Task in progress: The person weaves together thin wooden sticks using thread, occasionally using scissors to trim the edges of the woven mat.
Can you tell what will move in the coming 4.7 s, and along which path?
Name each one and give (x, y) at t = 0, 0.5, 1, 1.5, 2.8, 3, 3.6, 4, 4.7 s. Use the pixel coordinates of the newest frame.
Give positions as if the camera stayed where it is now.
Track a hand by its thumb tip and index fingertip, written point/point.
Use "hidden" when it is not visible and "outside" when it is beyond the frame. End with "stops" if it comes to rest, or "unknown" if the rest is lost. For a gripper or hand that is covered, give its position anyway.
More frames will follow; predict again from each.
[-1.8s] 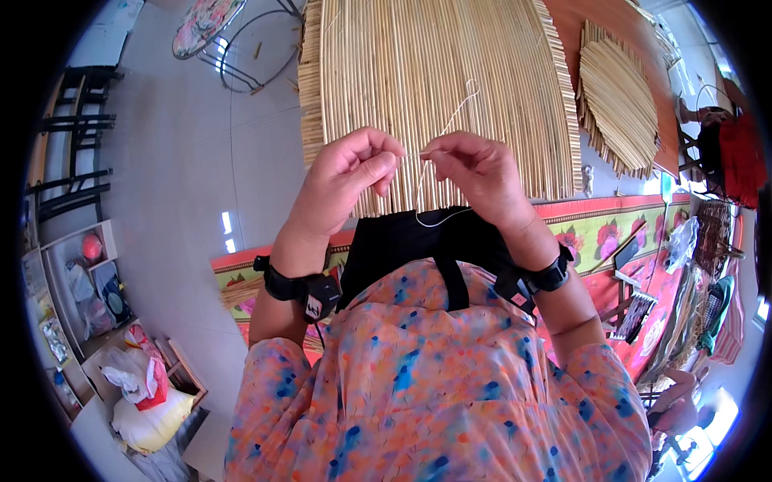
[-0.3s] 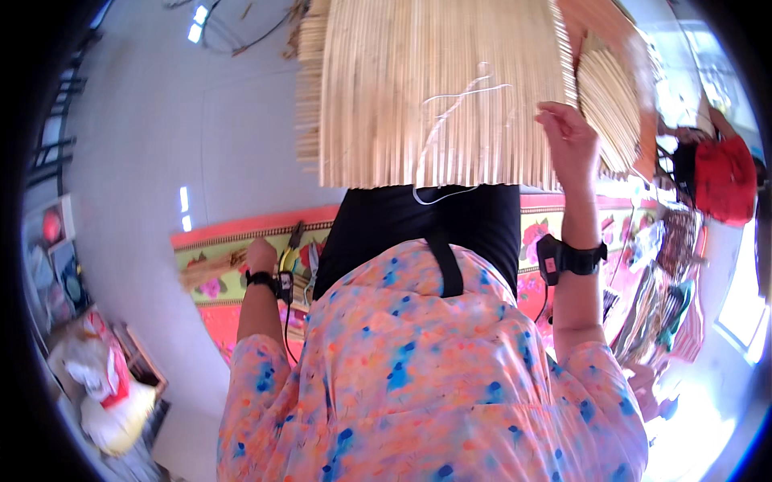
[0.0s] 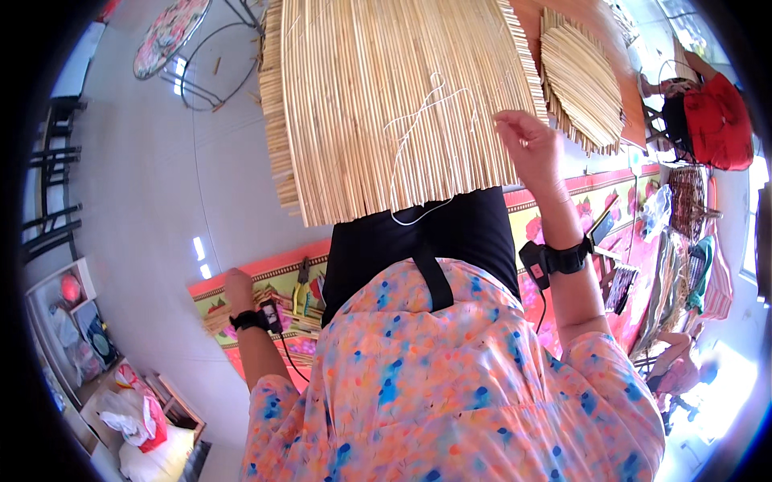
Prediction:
white thread: (416, 117) (425, 120) (418, 118) (413, 118) (431, 117) (438, 115) (449, 102) (453, 106) (464, 103)
left hand: (238, 271)/(237, 273) (395, 205)/(387, 201) (383, 168)/(375, 162) (395, 153)/(386, 154) (417, 254)/(423, 242) (442, 270)/(442, 269) (467, 164)/(479, 116) (481, 156)/(480, 139) (467, 144)/(466, 137)
right hand: (500, 123)/(497, 116) (422, 208)/(422, 196) (451, 198)/(443, 191) (452, 188)/(448, 188) (494, 262)/(493, 257) (537, 285)/(530, 276) (491, 145)/(489, 141) (483, 151)/(480, 151) (460, 173)/(459, 167)

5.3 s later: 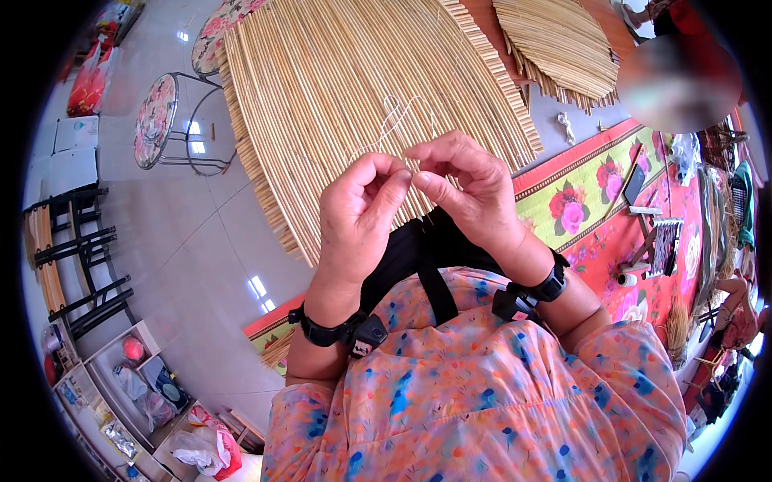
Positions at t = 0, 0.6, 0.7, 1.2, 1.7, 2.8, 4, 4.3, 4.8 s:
left hand: (406, 172)/(406, 173) (409, 191)/(403, 188) (403, 189)/(400, 185) (404, 189)/(400, 188) (384, 179)/(381, 175) (402, 174)/(398, 172) (403, 173)/(401, 172) stops
right hand: (409, 179)/(409, 163) (407, 180)/(423, 176) (402, 178)/(424, 177) (408, 174)/(425, 181) (389, 203)/(394, 194) (400, 185)/(408, 182) stops

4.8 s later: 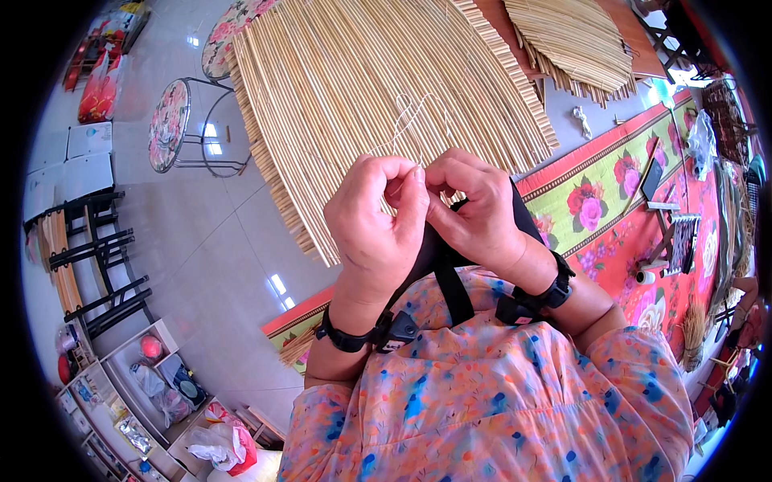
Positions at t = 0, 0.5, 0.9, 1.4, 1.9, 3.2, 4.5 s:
left hand: (419, 169)/(410, 168) (406, 168)/(404, 170) (398, 172)/(399, 167) (417, 183)/(419, 186) (402, 180)/(392, 183) (393, 186)/(390, 190) (401, 184)/(396, 184)
right hand: (415, 190)/(421, 183) (410, 185)/(408, 174) (405, 194)/(410, 191) (420, 178)/(418, 171) (430, 161)/(425, 169) (421, 169)/(427, 170) (402, 197)/(414, 195)

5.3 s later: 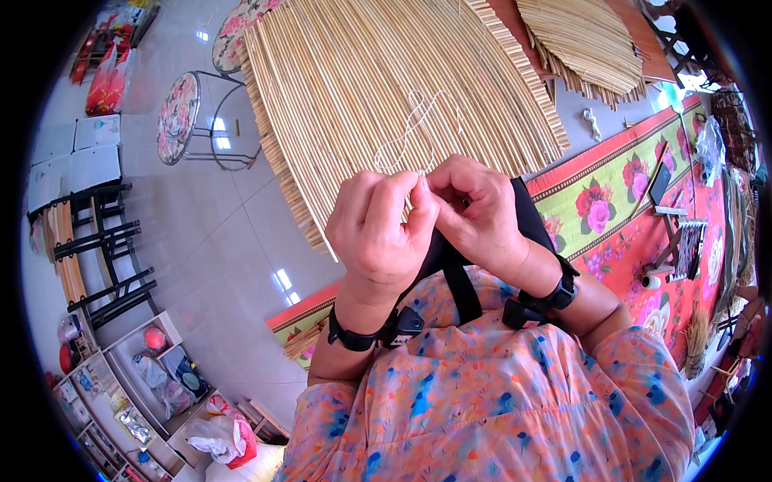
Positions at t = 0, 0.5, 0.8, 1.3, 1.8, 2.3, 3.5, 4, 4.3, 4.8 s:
white thread: (413, 125) (390, 132) (383, 138) (400, 128) (409, 122) (384, 125) (406, 124) stops
left hand: (416, 180)/(412, 179) outside outside (416, 181)/(414, 182) (417, 174)/(415, 173) outside (413, 170)/(404, 171) (424, 182)/(415, 185) (399, 179)/(393, 183) (411, 179)/(402, 178)
right hand: (417, 194)/(426, 191) (427, 185)/(434, 186) (438, 182)/(440, 183) (421, 190)/(427, 188) (421, 192)/(428, 188) (439, 178)/(441, 179) (414, 194)/(421, 185) (432, 174)/(431, 173) (416, 186)/(419, 178) (414, 193)/(421, 189)

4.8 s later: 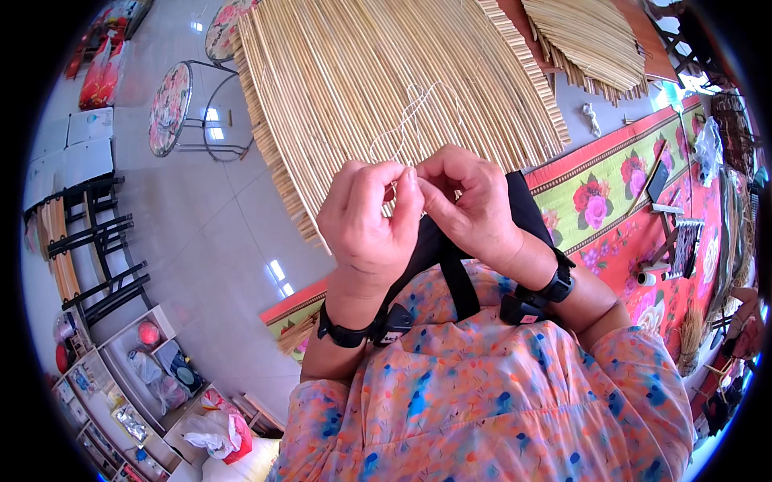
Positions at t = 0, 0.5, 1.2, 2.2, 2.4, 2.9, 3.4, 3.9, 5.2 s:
white thread: (408, 116) (407, 115) (407, 114) (406, 114) (407, 114) (406, 114) (406, 115) (404, 121) (389, 137)
thin metal sewing needle: hidden hidden hidden hidden hidden (424, 215) (421, 224) (423, 221) (287, 185)
left hand: (410, 171)/(400, 170) (419, 170)/(407, 173) (419, 170)/(409, 174) (419, 166)/(409, 170) (420, 164)/(410, 170) (417, 176)/(415, 182) (425, 188)/(423, 191) (426, 194)/(423, 197) (293, 175)/(296, 170)
right hand: (413, 185)/(420, 181) (415, 180)/(423, 174) (415, 182)/(425, 177) (414, 183)/(427, 179) (415, 184)/(425, 179) (427, 171)/(427, 162) (426, 175)/(426, 170) (435, 158)/(427, 161) (477, 103)/(472, 107)

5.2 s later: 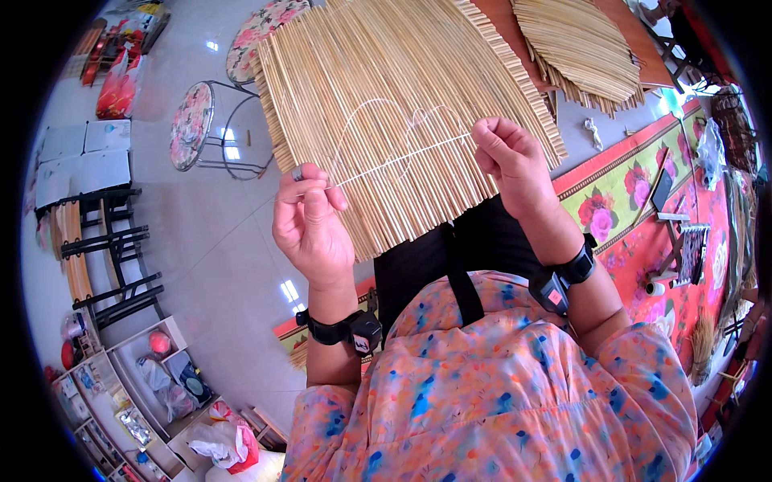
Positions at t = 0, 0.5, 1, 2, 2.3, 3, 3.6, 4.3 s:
white thread: (398, 157) (396, 146) (371, 202) (378, 153) (381, 165) (378, 165) (365, 161) (372, 165)
thin metal sewing needle: (309, 196) (322, 180) hidden hidden hidden hidden hidden hidden
left hand: (315, 188)/(317, 184) (343, 182)/(352, 176) (133, 233)/(135, 227) (469, 240)/(473, 216) (374, 181)/(373, 173) (445, 219)/(442, 217) (347, 177)/(346, 180) (513, 178)/(514, 164)
right hand: (475, 124)/(472, 128) (402, 206)/(394, 214) (553, 209)/(546, 220) (484, 235)/(482, 231) (493, 224)/(489, 222) (482, 230)/(479, 225) (567, 169)/(563, 165) (545, 167)/(539, 166)

